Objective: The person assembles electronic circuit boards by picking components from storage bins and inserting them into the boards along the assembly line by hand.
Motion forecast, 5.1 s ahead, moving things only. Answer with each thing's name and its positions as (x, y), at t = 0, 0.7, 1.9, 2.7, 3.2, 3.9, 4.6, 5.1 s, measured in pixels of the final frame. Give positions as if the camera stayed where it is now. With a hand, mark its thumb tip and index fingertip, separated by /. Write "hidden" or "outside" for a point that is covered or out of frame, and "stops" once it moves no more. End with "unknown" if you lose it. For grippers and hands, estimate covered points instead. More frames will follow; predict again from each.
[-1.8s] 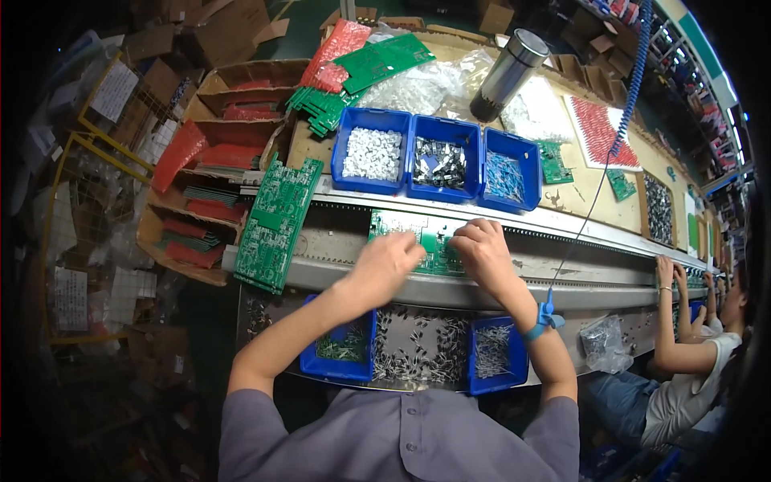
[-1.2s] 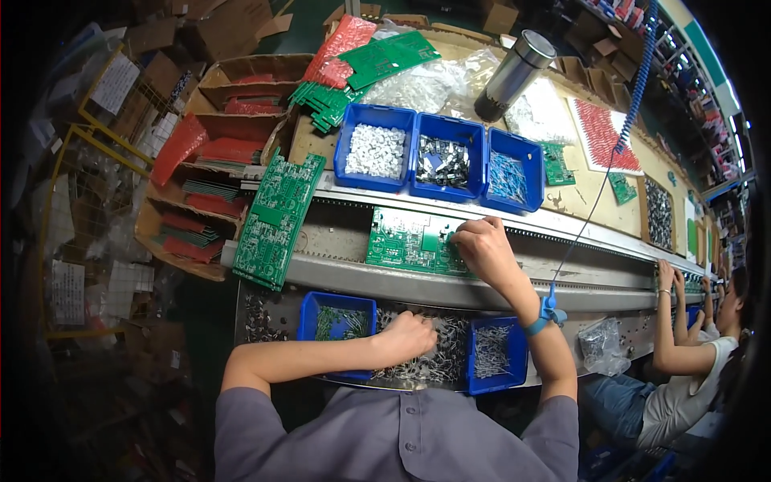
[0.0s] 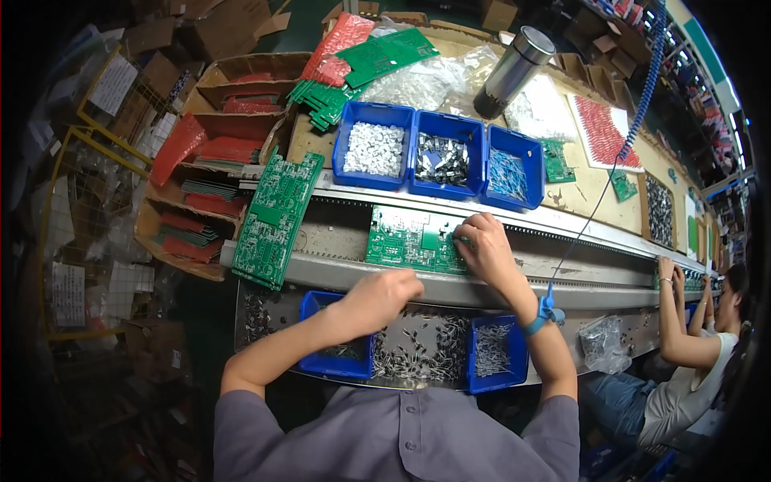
left hand: (405, 298)/(415, 292) (390, 232)/(398, 224) (413, 336)/(416, 331) (412, 333)/(416, 328) (424, 273)/(431, 267) (442, 238)/(447, 235) stops
right hand: (460, 243)/(458, 235) (431, 342)/(428, 335) (471, 243)/(467, 238) (466, 242)/(462, 237) (455, 306)/(450, 301) (427, 356)/(423, 351) (441, 345)/(439, 340) (498, 265)/(496, 256)

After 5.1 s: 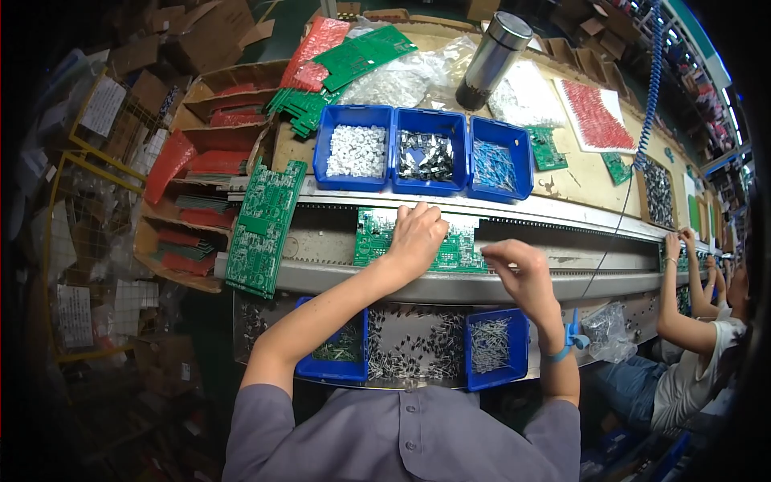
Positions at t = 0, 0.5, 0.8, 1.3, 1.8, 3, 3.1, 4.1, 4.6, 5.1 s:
left hand: (436, 235)/(438, 236) (410, 336)/(419, 328) (415, 346)/(415, 341) (419, 341)/(414, 340) (413, 345)/(409, 344) (367, 256)/(368, 252) (363, 240)/(363, 237) (360, 232)/(364, 228) (361, 231)/(363, 231) (366, 230)/(370, 226)
right hand: (488, 259)/(485, 251) (414, 228)/(409, 221) (392, 230)/(388, 224) (392, 231)/(388, 226) (393, 231)/(389, 225) (484, 358)/(487, 349) (486, 357)/(487, 352) (491, 351)/(488, 348) stops

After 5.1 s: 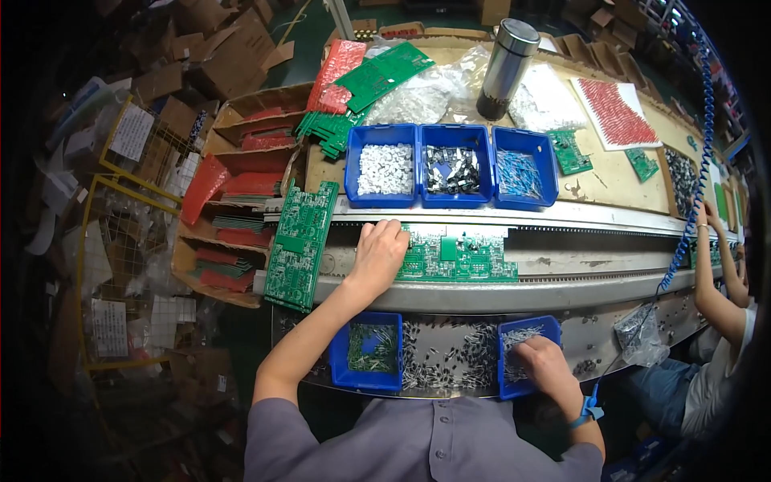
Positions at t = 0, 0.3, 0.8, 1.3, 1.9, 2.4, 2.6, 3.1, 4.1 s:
left hand: (399, 245)/(402, 241) (399, 255)/(399, 252) (378, 363)/(380, 346) (379, 349)/(380, 344) (372, 339)/(372, 334) (404, 324)/(403, 318) (441, 293)/(442, 287) (472, 265)/(471, 260) (472, 267)/(471, 265)
right hand: (525, 361)/(518, 354) (530, 351)/(525, 346) (511, 285)/(507, 275) (488, 265)/(485, 258) (487, 270)/(484, 265) (487, 271)/(483, 268) (499, 288)/(493, 282) (512, 366)/(513, 361) (517, 356)/(514, 350)

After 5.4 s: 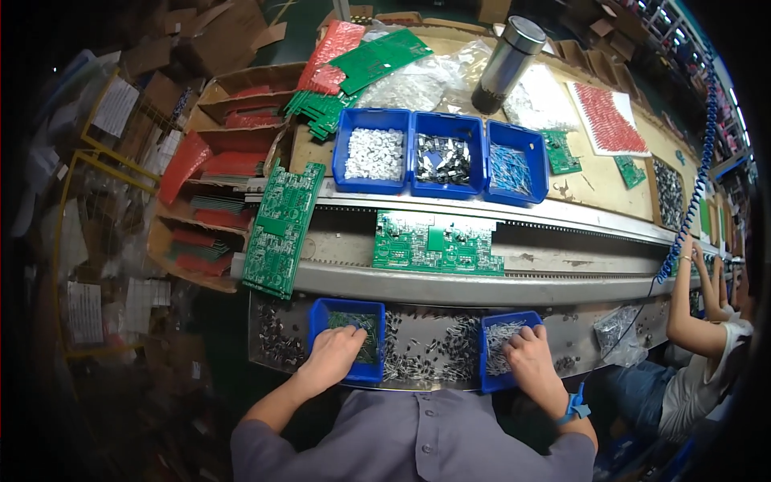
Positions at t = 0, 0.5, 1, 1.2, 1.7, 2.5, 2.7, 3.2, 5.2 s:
left hand: (351, 346)/(356, 342) (358, 345)/(360, 337) (365, 344)/(362, 341) (364, 343)/(361, 340) (361, 338)/(360, 335) (389, 253)/(386, 248) (391, 253)/(389, 249) (391, 252)/(388, 248) (298, 348)/(296, 342)
right hand: (509, 354)/(507, 351) (469, 302)/(456, 292) (408, 251)/(402, 244) (405, 251)/(401, 243) (406, 252)/(402, 246) (440, 270)/(428, 255) (512, 284)/(508, 265) (562, 353)/(566, 345) (504, 266)/(500, 259)

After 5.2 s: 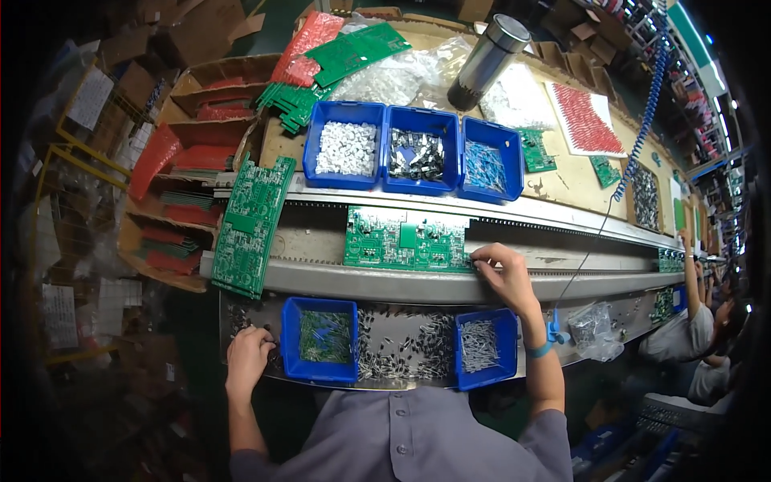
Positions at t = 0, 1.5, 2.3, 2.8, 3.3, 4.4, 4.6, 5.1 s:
left hand: (271, 348)/(268, 342) (262, 334)/(264, 325) (263, 337)/(265, 328) (263, 337)/(265, 328) (263, 337)/(265, 328) (393, 250)/(396, 245) stops

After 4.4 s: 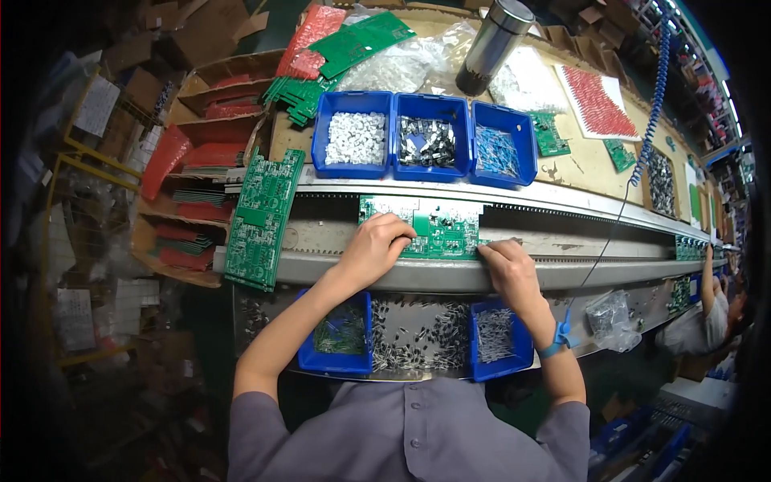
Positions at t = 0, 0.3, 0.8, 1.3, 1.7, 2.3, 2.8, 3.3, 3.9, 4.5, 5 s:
green circuit board: (420, 228) (420, 228) (420, 228) (420, 228) (420, 228) (421, 227) (519, 236) (644, 247) stops
green circuit board: (261, 217) (261, 217) (261, 217) (261, 217) (261, 217) (261, 217) (261, 212) (383, 224) (413, 227) stops
left hand: (405, 238)/(408, 233) (404, 239)/(407, 234) (405, 241)/(407, 235) (407, 245)/(407, 239) (408, 248)/(410, 244) (297, 228)/(270, 197) (286, 235)/(248, 207) (373, 264)/(383, 212) (405, 241)/(413, 218) (357, 163)/(363, 164) (368, 170)/(363, 164)
right hand: (492, 260)/(481, 247) (492, 260)/(481, 246) (490, 259)/(482, 247) (490, 259)/(481, 246) (491, 259)/(482, 247) (397, 268)/(371, 242) (490, 259)/(473, 242) (585, 256)/(584, 247) (571, 250)/(571, 243) (497, 239)/(492, 229) (442, 200)/(433, 192)

